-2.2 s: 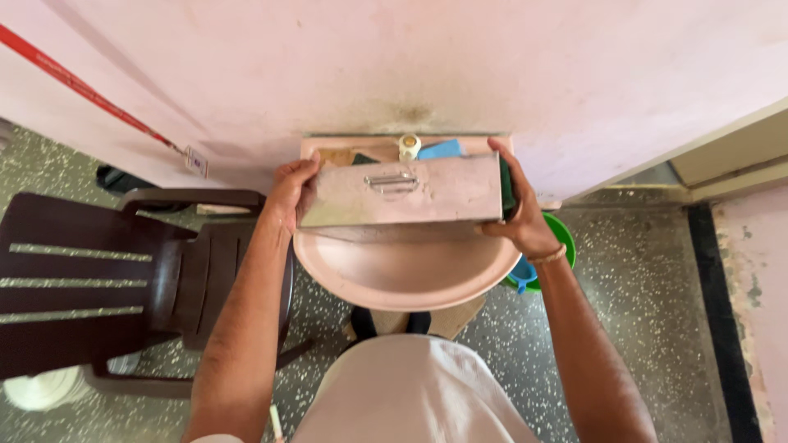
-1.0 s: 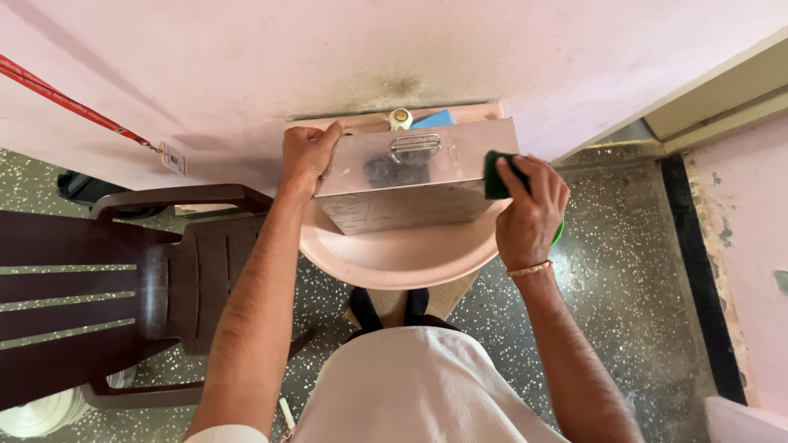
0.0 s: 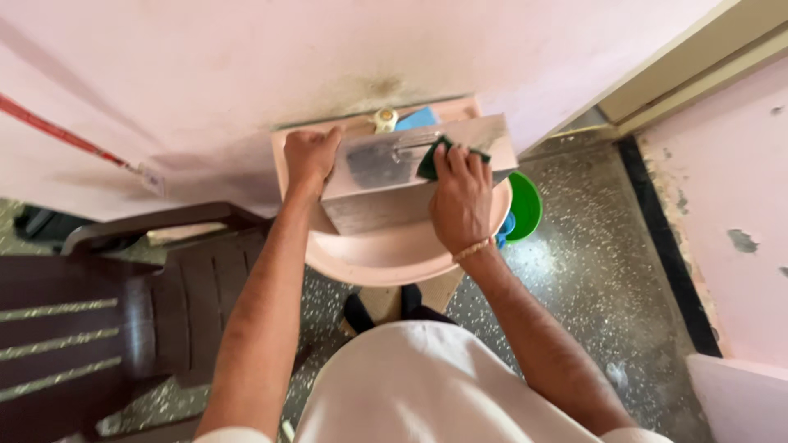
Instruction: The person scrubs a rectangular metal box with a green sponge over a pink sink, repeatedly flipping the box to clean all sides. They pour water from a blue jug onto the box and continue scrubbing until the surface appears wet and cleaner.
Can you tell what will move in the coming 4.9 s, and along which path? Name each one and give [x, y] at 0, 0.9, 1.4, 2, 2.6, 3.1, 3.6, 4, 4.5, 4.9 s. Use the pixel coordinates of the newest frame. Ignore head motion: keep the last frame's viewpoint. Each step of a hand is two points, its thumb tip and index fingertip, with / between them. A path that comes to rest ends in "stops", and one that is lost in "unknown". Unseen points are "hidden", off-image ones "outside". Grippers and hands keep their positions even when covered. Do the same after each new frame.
green scrubbing sponge: [446, 160] [449, 151] [477, 130] [393, 156] [481, 129] [420, 121] [458, 128] [402, 122] [475, 175] [325, 166]
left hand: [343, 128]/[329, 159] [336, 131]/[328, 160] [338, 127]/[332, 158] [336, 131]/[321, 163] [339, 125]/[330, 156] [333, 132]/[327, 162] [333, 135]/[321, 164] [333, 131]/[326, 157] [312, 123]/[310, 152] [295, 124]/[312, 147]
right hand: [449, 188]/[443, 151] [446, 172]/[436, 147] [500, 139]/[469, 131] [413, 158]/[390, 141] [505, 129]/[471, 122] [445, 130]/[405, 143] [478, 134]/[440, 139] [431, 123]/[393, 130] [487, 185]/[456, 176] [344, 193]/[310, 174]

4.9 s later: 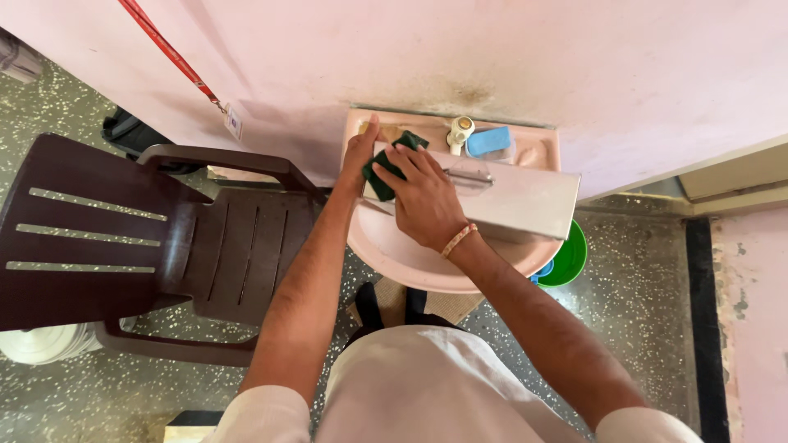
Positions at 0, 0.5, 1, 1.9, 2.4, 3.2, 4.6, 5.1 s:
rectangular metal box: [474, 194] [474, 194] [479, 194] [483, 186] [482, 164] [462, 188] [482, 188] [463, 188]
green scrubbing sponge: [394, 165] [390, 165] [402, 200] [461, 151] [576, 137] [577, 177] [464, 165] [560, 176]
left hand: [375, 116]/[384, 141] [381, 120]/[387, 145] [374, 117]/[384, 144] [386, 111]/[399, 140] [408, 111]/[421, 125] [371, 128]/[379, 152] [394, 130]/[399, 149] [389, 124]/[389, 147]
right hand: [403, 195]/[379, 168] [404, 199]/[382, 170] [417, 222]/[385, 188] [478, 153]/[478, 142] [592, 127]/[578, 136] [581, 181]/[568, 176] [460, 179]/[452, 157] [551, 193]/[543, 170]

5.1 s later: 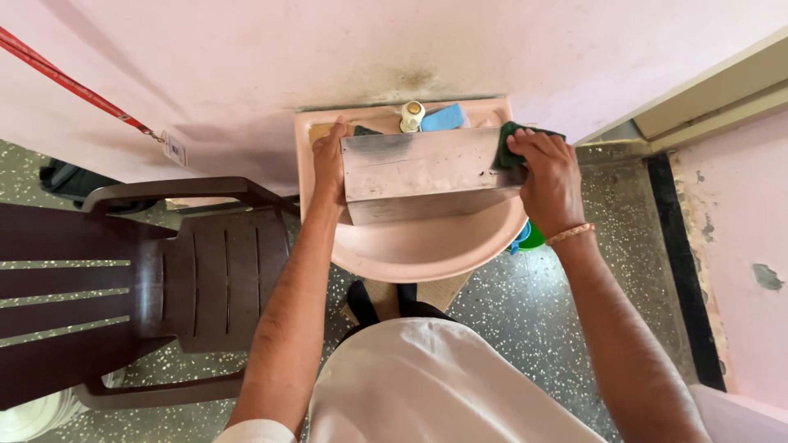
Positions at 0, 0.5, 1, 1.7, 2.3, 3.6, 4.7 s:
green scrubbing sponge: [523, 144] [355, 151] [346, 141] [412, 179] [418, 178] [545, 179] [543, 158]
right hand: [518, 163]/[506, 141] [365, 186]/[340, 159] [360, 173]/[332, 149] [427, 198]/[398, 183] [433, 200]/[409, 191] [527, 190]/[512, 175] [559, 178]/[541, 150]

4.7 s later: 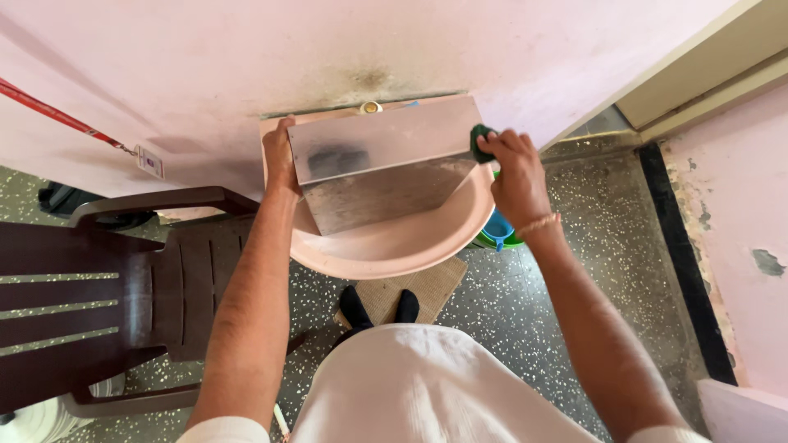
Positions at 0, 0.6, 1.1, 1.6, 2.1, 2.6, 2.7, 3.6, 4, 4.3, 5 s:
rectangular metal box: [387, 160] [390, 163] [392, 161] [393, 165] [396, 157] [405, 163] [405, 162] [401, 156] [395, 151] [390, 153] [389, 157]
green scrubbing sponge: [484, 143] [493, 137] [421, 137] [450, 134] [362, 153] [323, 171] [329, 165] [313, 161] [289, 120] [299, 111] [440, 118]
right hand: [502, 162]/[480, 135] [515, 154]/[490, 138] [431, 140]/[416, 124] [452, 142]/[424, 125] [387, 175]/[342, 154] [343, 186]/[305, 176] [360, 181]/[323, 164] [335, 175]/[285, 162] [309, 139]/[273, 111] [310, 112]/[287, 94] [447, 120]/[425, 104]

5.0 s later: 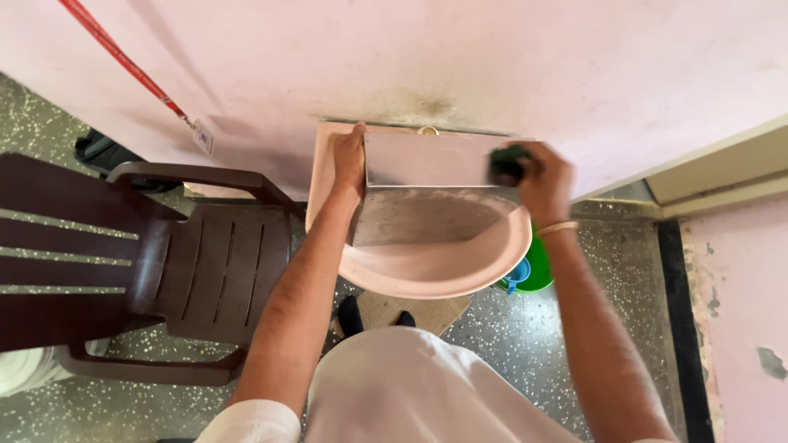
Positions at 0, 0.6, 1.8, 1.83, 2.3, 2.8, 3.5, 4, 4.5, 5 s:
rectangular metal box: [443, 185] [450, 188] [447, 181] [447, 182] [454, 179] [460, 188] [476, 197] [447, 198] [430, 187] [432, 211]
green scrubbing sponge: [510, 161] [454, 169] [531, 158] [531, 157] [558, 161] [539, 211] [548, 187] [555, 168] [528, 147] [519, 180]
left hand: [362, 125]/[368, 146] [366, 125]/[364, 149] [393, 163]/[387, 156] [399, 171]/[385, 150] [425, 178]/[384, 121] [412, 193]/[389, 134] [414, 226]/[388, 165] [377, 164]/[374, 164] [347, 159]/[336, 190] [362, 168]/[349, 181]
right hand: [515, 165]/[499, 146] [462, 190]/[444, 165] [540, 172]/[525, 151] [541, 173]/[526, 151] [560, 174]/[562, 162] [544, 199]/[546, 190] [573, 202]/[563, 190] [558, 161]/[551, 161] [530, 139]/[525, 143] [525, 171]/[518, 169]

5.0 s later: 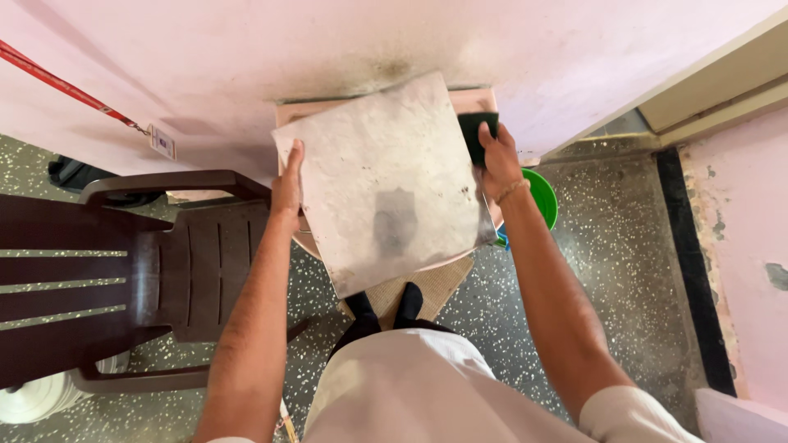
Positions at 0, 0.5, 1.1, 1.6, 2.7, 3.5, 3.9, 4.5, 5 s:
rectangular metal box: [389, 182] [422, 196] [423, 209] [424, 225] [414, 230] [406, 226] [400, 218] stops
green scrubbing sponge: [478, 135] [519, 168] [518, 181] [514, 198] [458, 212] [363, 238] [343, 210] [330, 230] [331, 231]
left hand: [301, 147]/[300, 161] [344, 140]/[343, 164] [351, 148]/[343, 190] [350, 165]/[345, 202] [338, 174]/[333, 194] [329, 204]/[319, 189] [322, 208]/[318, 194] [311, 199]/[314, 217] [314, 199]/[314, 209]
right hand: [482, 125]/[476, 123] [518, 159]/[511, 160] [517, 175]/[511, 175] [515, 188]/[510, 190] [468, 220]/[452, 204] [371, 256]/[361, 234] [364, 220]/[345, 211] [356, 218]/[331, 223] [354, 216]/[334, 222]

